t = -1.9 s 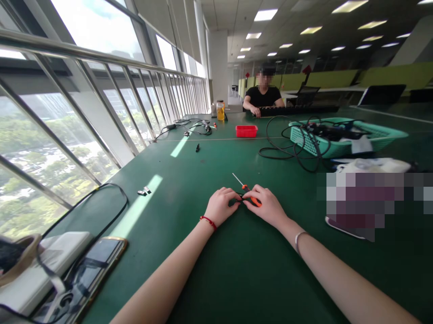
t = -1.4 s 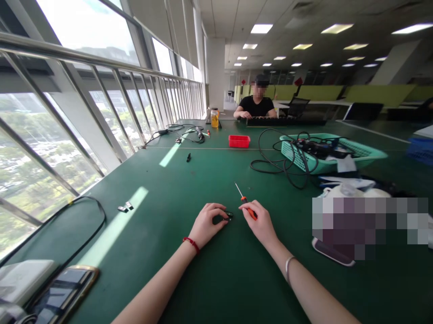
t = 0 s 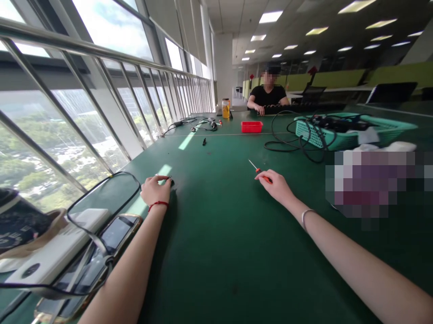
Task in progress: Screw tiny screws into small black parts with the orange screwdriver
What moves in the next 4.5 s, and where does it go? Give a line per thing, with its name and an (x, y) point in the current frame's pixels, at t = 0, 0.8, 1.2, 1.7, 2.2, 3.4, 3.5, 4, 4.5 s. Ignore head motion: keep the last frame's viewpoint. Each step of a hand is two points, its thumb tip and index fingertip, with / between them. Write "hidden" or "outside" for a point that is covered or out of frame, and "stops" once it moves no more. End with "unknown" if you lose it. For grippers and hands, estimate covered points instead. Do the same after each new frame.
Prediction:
orange and black screwdriver: (260, 173) (259, 174) (259, 173) (259, 174) (258, 174) (269, 166) (273, 167) (268, 168) (275, 171)
small black part: (171, 183) (170, 183) (170, 183) (170, 183) (170, 183) (249, 192) stops
left hand: (169, 180)/(167, 179) (170, 183)/(168, 182) (169, 183)/(167, 182) (169, 183)/(167, 182) (169, 183)/(167, 183) (249, 193)/(253, 192) (246, 193)/(251, 191) stops
right hand: (260, 179)/(256, 181) (260, 179)/(255, 182) (259, 179)/(255, 182) (259, 179)/(255, 182) (259, 179)/(255, 182) (264, 160)/(272, 160) (267, 159)/(277, 159) (264, 162)/(273, 162) (266, 161)/(276, 165)

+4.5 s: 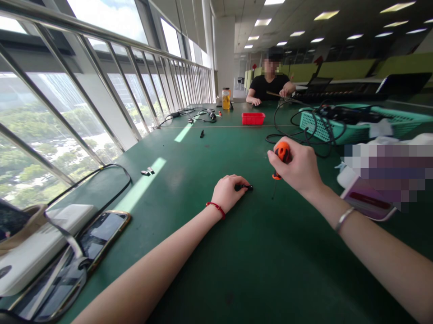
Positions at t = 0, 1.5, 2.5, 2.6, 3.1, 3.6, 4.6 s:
orange and black screwdriver: (279, 167) (263, 184) (272, 163) (271, 164) stops
right hand: (268, 154)/(279, 159) (254, 186)/(250, 187) (265, 155)/(266, 156) (265, 153)/(272, 154) stops

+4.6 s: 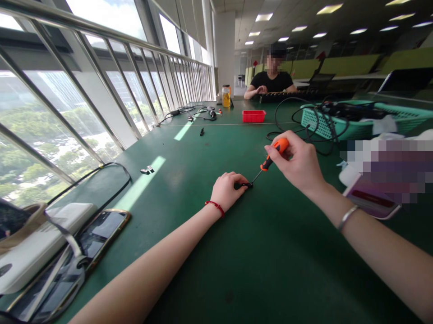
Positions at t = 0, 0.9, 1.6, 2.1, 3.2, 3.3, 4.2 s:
orange and black screwdriver: (268, 162) (260, 157) (260, 158) (262, 161) (262, 161) (263, 160) (266, 161)
right hand: (266, 150)/(275, 152) (261, 146)/(263, 145) (252, 137)/(263, 147) (255, 139)/(268, 152) (259, 139)/(262, 149) (259, 137)/(262, 148) (261, 139)/(266, 149)

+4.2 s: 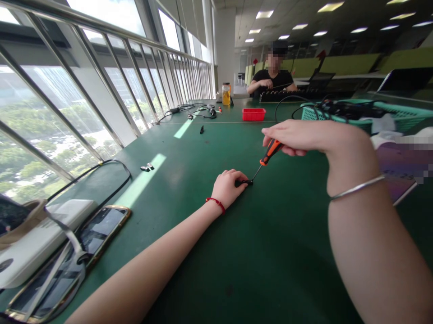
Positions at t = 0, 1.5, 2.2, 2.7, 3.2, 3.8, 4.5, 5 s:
orange and black screwdriver: (266, 158) (263, 158) (263, 159) (265, 159) (263, 158) (260, 156) (254, 158) (254, 159)
right hand: (262, 136)/(266, 146) (258, 139)/(265, 146) (258, 141)/(265, 147) (259, 139)/(267, 148) (258, 137)/(264, 146) (257, 146)/(259, 144) (249, 149)/(256, 156) (248, 149)/(255, 156)

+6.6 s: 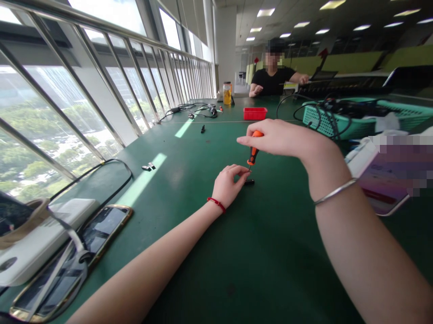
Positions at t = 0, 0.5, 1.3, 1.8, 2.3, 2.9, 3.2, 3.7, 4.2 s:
orange and black screwdriver: (252, 157) (252, 158) (252, 157) (252, 156) (251, 155) (253, 156) (252, 157) (248, 156) (272, 144)
left hand: (248, 174)/(249, 175) (247, 177)/(250, 176) (247, 174)/(251, 173) (247, 174)/(249, 173) (247, 185)/(241, 182) (244, 184)/(244, 183) stops
right hand: (240, 143)/(252, 147) (239, 139)/(251, 150) (249, 144)/(250, 138) (246, 141)/(251, 141) (243, 139)/(254, 147) (247, 141)/(251, 142) (243, 142)/(251, 146) (242, 149)/(244, 146) (258, 151)/(257, 155)

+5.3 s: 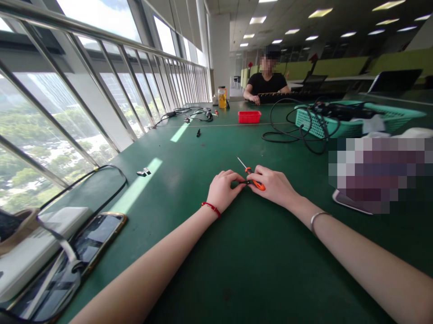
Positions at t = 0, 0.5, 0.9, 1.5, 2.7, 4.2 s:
orange and black screwdriver: (251, 176) (251, 177) (252, 178) (250, 177) (250, 178) (266, 167)
right hand: (252, 184)/(248, 182) (250, 185)/(248, 182) (250, 186)/(249, 183) (251, 185)/(248, 182) (250, 186)/(247, 184) (262, 159)/(271, 166)

